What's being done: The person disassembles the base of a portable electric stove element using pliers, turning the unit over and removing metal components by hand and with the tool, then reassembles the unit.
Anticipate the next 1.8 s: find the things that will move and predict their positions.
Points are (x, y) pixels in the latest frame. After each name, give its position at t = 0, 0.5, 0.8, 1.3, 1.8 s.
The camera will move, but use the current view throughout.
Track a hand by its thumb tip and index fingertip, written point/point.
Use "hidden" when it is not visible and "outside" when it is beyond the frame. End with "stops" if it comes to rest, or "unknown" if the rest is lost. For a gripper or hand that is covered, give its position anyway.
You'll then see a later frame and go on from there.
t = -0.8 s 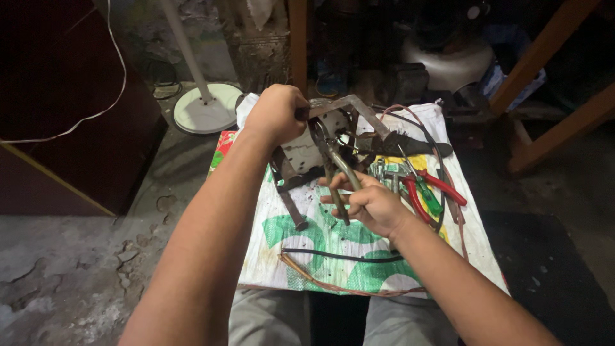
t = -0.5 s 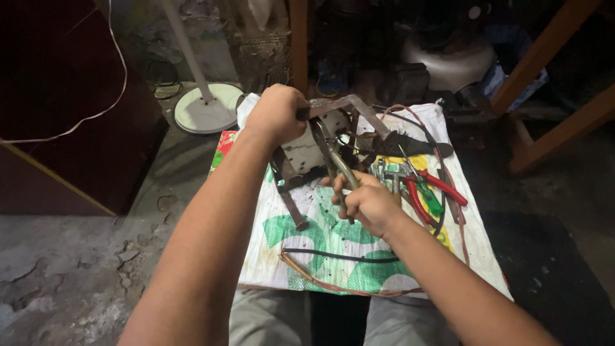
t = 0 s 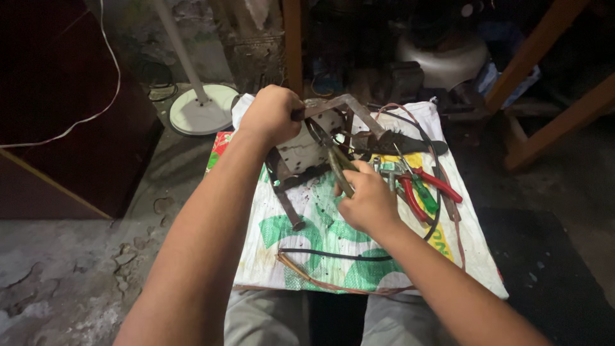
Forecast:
olive-handled metal pliers: (332, 157) (328, 165) (330, 162) (338, 204) (345, 209)
left hand: (295, 121)/(302, 112) (296, 124)/(302, 112) (299, 126)/(300, 109) (308, 130)/(298, 109) (296, 102)/(293, 100)
right hand: (349, 200)/(343, 194) (352, 211)/(347, 194) (343, 209)/(328, 189) (364, 212)/(354, 187) (425, 206)/(433, 172)

